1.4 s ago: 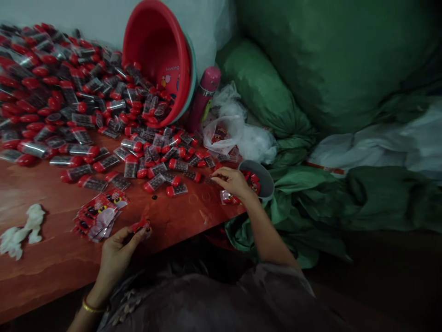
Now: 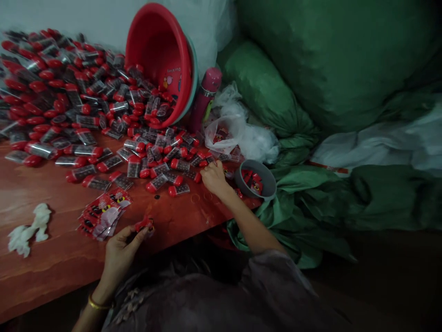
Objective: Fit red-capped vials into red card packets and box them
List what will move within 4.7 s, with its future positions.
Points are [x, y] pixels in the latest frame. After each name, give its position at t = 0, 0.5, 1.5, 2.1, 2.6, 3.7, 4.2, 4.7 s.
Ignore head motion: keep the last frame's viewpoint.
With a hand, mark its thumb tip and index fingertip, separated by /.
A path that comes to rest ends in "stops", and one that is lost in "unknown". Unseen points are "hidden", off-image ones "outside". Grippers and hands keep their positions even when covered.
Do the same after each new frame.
red card packet: [144, 226] [144, 226] [186, 216] [185, 216] [179, 218] hidden hidden hidden
clear vial with dark contents: [223, 176] [226, 175] [186, 202] [186, 208] [177, 209] [173, 212] [169, 212] [173, 209]
left hand: [149, 229]/[148, 227] [149, 230]/[148, 227] [183, 216]/[187, 214] [182, 214]/[187, 215] [175, 217]/[180, 218] [171, 220]/[177, 220] [171, 219]/[177, 220] [170, 216]/[176, 215]
right hand: [203, 175]/[201, 179] [222, 175]/[220, 175] [184, 207]/[186, 200] [219, 190]/[220, 186] [222, 187]/[224, 189] [203, 192]/[203, 190] [171, 208]/[169, 209] [193, 198]/[191, 193]

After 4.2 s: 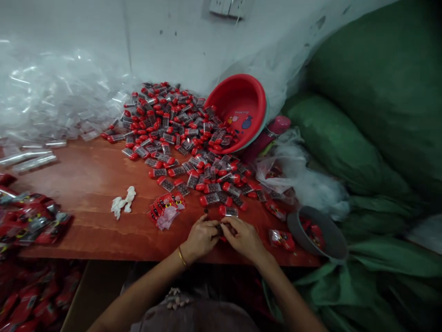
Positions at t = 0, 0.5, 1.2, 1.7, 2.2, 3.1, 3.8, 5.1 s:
red card packet: hidden hidden [221, 235] [221, 236] [234, 242] [237, 242] stops
clear vial with dark contents: [220, 228] [222, 227] [221, 225] [221, 227] [235, 233] stops
left hand: [218, 235]/[223, 239] [219, 232]/[223, 233] [221, 233]/[223, 231] [220, 234]/[223, 230] [232, 239]/[235, 238] [235, 239]/[238, 241] stops
right hand: [225, 224]/[221, 224] [250, 223]/[246, 217] [281, 237]/[280, 227] [267, 246]/[261, 229] [257, 213]/[256, 202] [252, 223]/[248, 220] [305, 221]/[295, 215] [339, 229]/[336, 218]

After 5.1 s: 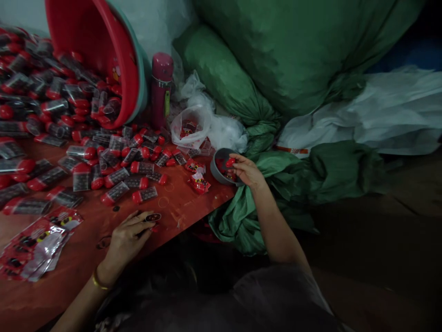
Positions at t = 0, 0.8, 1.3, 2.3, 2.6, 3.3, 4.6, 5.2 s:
red cap: [231, 162] [174, 194] [165, 195] [216, 164] hidden hidden hidden hidden
red cap: hidden hidden hidden hidden hidden [226, 162] [222, 162] [206, 176]
right hand: [231, 165]/[230, 156] [177, 195]/[176, 192] [168, 200]/[162, 192] [217, 171]/[215, 169] [222, 165]/[219, 159] [228, 163]/[222, 159] [224, 161]/[222, 164] [203, 189]/[204, 180]

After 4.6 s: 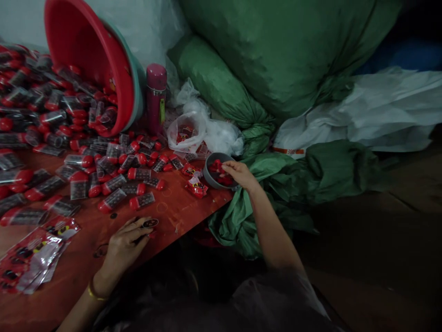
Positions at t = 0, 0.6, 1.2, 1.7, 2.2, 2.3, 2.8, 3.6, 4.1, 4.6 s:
red card packet: [151, 234] [154, 234] [157, 234] hidden hidden hidden hidden hidden hidden [117, 238]
red cap: [218, 166] [201, 181] [159, 214] [155, 218] [148, 222] [148, 222] [148, 222] [141, 226] [151, 224] [163, 218]
left hand: [148, 232]/[153, 230] [149, 233]/[154, 231] [148, 233]/[154, 232] [148, 234]/[155, 234] [148, 234]/[156, 234] [149, 234]/[156, 234] [149, 233]/[155, 234] [150, 232]/[155, 230] [149, 234]/[156, 232] [118, 238]/[121, 240]
right hand: [220, 165]/[218, 168] [199, 194]/[199, 185] [155, 225]/[158, 214] [152, 228]/[152, 218] [150, 229]/[149, 222] [150, 229]/[150, 225] [146, 231]/[153, 234] [137, 238]/[134, 218] [148, 233]/[147, 218] [153, 222]/[157, 218]

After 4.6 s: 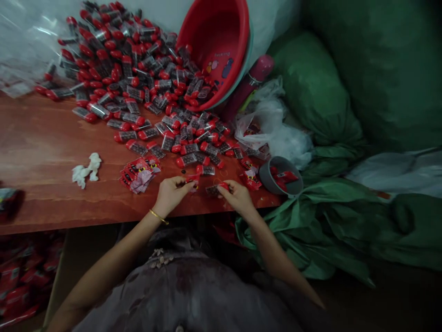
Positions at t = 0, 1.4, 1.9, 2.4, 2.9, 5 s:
red card packet: [191, 184] [177, 181] [175, 183] [169, 184] [162, 178] hidden
clear vial with dark contents: [213, 191] [191, 193] [190, 192] [186, 188] [174, 184] hidden
red cap: [224, 187] [205, 194] [202, 192] [199, 189] [183, 186] hidden
left hand: [194, 184]/[192, 188] [181, 179]/[178, 184] [186, 189]/[181, 187] [179, 182]/[179, 185] [175, 177]/[175, 185] unknown
right hand: [217, 186]/[217, 186] [198, 193]/[199, 190] [196, 192]/[196, 188] [192, 188]/[192, 185] [183, 192]/[183, 178] [165, 191]/[162, 186]

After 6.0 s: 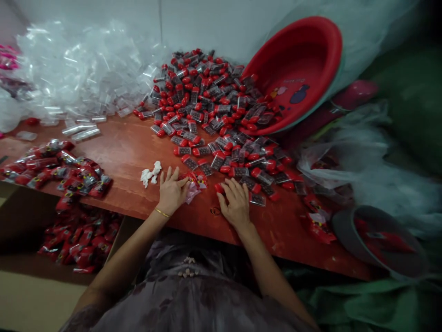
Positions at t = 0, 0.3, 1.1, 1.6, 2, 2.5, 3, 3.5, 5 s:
red card packet: [194, 186] [197, 181] [203, 177] [199, 182] [198, 186] [200, 189] [203, 192] [203, 190] [110, 159]
red-capped vial: [224, 187] [224, 187] [224, 187] [224, 187] [228, 186] [221, 210] [216, 211] [210, 203] [110, 159]
red-capped vial: [256, 199] [256, 199] [256, 199] [256, 199] [256, 199] [256, 199] [256, 199] [256, 199] [243, 200]
left hand: [189, 183]/[190, 179] [193, 184]/[194, 176] [192, 176]/[188, 162] [202, 186]/[199, 185] [198, 181]/[194, 183] [199, 184]/[197, 188] [208, 195]/[205, 193] [213, 201]/[207, 196] unknown
right hand: [219, 193]/[219, 185] [200, 185]/[199, 185] [213, 179]/[211, 191] [203, 189]/[198, 193] [222, 190]/[218, 179] [227, 212]/[220, 210] [220, 211]/[213, 210] [216, 206]/[210, 203] [238, 204]/[247, 195]

